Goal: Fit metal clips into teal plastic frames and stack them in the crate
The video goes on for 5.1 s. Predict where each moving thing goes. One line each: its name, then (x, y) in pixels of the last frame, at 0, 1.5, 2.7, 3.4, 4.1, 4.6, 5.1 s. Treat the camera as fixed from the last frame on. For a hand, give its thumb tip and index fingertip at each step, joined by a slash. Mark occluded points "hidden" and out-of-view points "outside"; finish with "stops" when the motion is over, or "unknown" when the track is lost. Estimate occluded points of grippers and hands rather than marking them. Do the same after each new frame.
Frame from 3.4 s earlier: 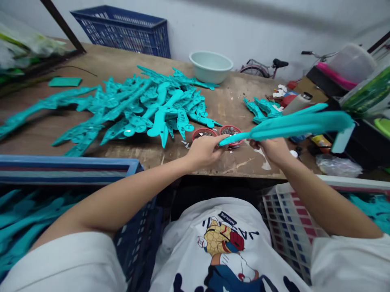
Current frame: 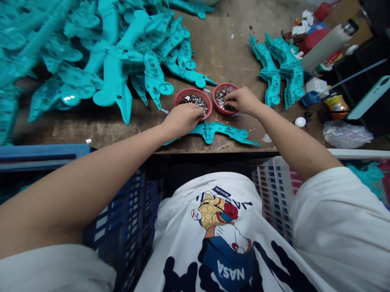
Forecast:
left hand: (197, 118)/(201, 121) (197, 144)/(201, 145) (204, 136)/(206, 139) (224, 133)/(212, 122) (206, 150)/(212, 149) (205, 151)/(209, 151) (205, 151)/(218, 140)
right hand: (224, 104)/(220, 103) (219, 134)/(222, 133) (224, 133)/(222, 135) (215, 131)/(209, 130) (222, 132)/(217, 131) (222, 134)/(215, 138) unknown

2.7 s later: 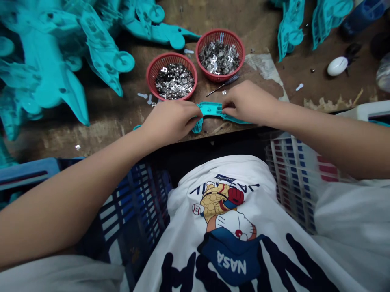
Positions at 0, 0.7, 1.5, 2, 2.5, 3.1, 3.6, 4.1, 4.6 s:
small screwdriver: (222, 86) (222, 86) (222, 86) (222, 86) (224, 88) (225, 90) (226, 111) (222, 115) (244, 77)
left hand: (194, 119)/(199, 122) (215, 111)/(198, 98) (202, 135)/(209, 131) (201, 136)/(207, 134) (201, 136)/(215, 119) (200, 129)/(208, 119) (198, 130)/(209, 106) stops
right hand: (220, 109)/(219, 111) (202, 111)/(196, 111) (217, 108)/(212, 109) (218, 112)/(212, 118) unknown

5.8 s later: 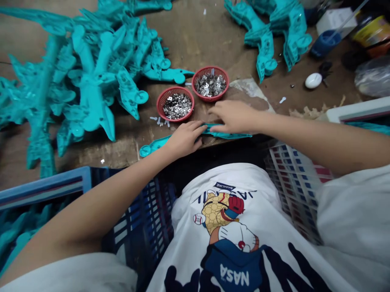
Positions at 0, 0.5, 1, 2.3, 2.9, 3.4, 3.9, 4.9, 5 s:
teal plastic frame: (204, 130) (209, 117) (262, 10) (232, 25) hidden hidden hidden hidden hidden
teal plastic frame: hidden hidden hidden hidden (145, 30) (171, 8) (185, 23) (236, 108) (229, 119)
teal plastic frame: hidden hidden hidden hidden hidden (120, 62) (117, 50) (111, 69) (112, 69)
left hand: (200, 140)/(208, 128) (223, 187)/(234, 179) (215, 158)/(210, 162) (212, 151)/(211, 153) (200, 136)/(200, 135) (159, 121)/(152, 105) (153, 120)/(136, 99) (124, 101)/(120, 105) (151, 113)/(149, 115)
right hand: (213, 129)/(210, 116) (249, 124)/(238, 106) (270, 40)/(280, 37) (130, 98)/(133, 88) (152, 37)/(147, 26) outside/(172, 2) (188, 8)/(190, 21) (263, 94)/(259, 100) (255, 105)/(252, 111)

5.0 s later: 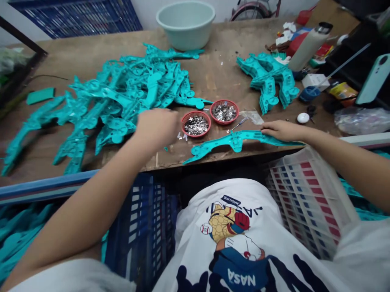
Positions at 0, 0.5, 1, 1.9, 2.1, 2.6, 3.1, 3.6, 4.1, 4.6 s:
teal plastic frame: (236, 140) (219, 140) (216, 145) (217, 142) (217, 142) (219, 140) (219, 141) (219, 140) (220, 144) (220, 144)
left hand: (180, 127)/(176, 129) (207, 167)/(216, 151) (205, 136)/(202, 135) (199, 128)/(202, 127) (200, 126)/(203, 126) (215, 144)/(220, 148) (213, 146)/(218, 151) (213, 146)/(218, 151) (228, 144)/(231, 141) (227, 140)/(227, 140)
right hand: (260, 131)/(257, 135) (229, 110)/(223, 109) (231, 106)/(227, 107) (234, 135)/(236, 135) (232, 139)/(233, 137) (233, 139)/(233, 140) (233, 137)/(233, 136) (233, 136)/(231, 135) (225, 140)/(221, 138) (225, 139)/(216, 138)

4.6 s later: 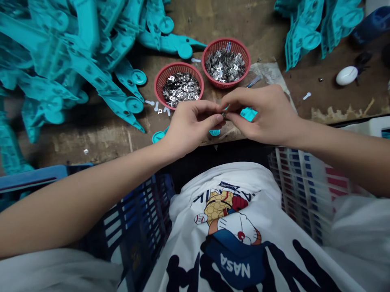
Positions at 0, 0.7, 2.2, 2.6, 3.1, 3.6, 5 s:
teal plastic frame: (216, 123) (216, 123) (215, 115) (214, 116) (211, 124) (218, 120) (217, 123)
left hand: (227, 117)/(226, 116) (233, 117)/(224, 118) (209, 123)/(215, 127) (209, 126)/(213, 132) (230, 114)/(216, 106) (213, 136)/(225, 123) (209, 136)/(224, 122)
right hand: (222, 116)/(210, 112) (223, 124)/(219, 115) (235, 109)/(238, 108) (234, 114)/(240, 116) (221, 114)/(213, 113) (232, 106)/(227, 100) unknown

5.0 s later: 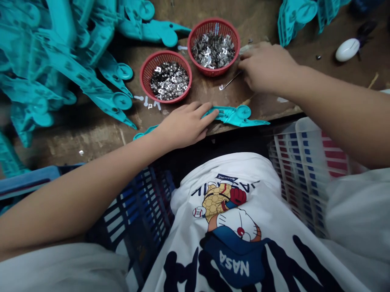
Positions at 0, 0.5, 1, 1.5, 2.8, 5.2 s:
teal plastic frame: (210, 114) (208, 114) (212, 113) (211, 115) (187, 63) outside
small screwdriver: hidden (227, 108) (220, 108) (230, 77) (238, 106) (238, 106)
left hand: (203, 128)/(217, 113) (202, 124)/(210, 103) (201, 125)/(217, 109) (201, 124)/(217, 110) (208, 117)/(227, 102) (211, 132)/(208, 135)

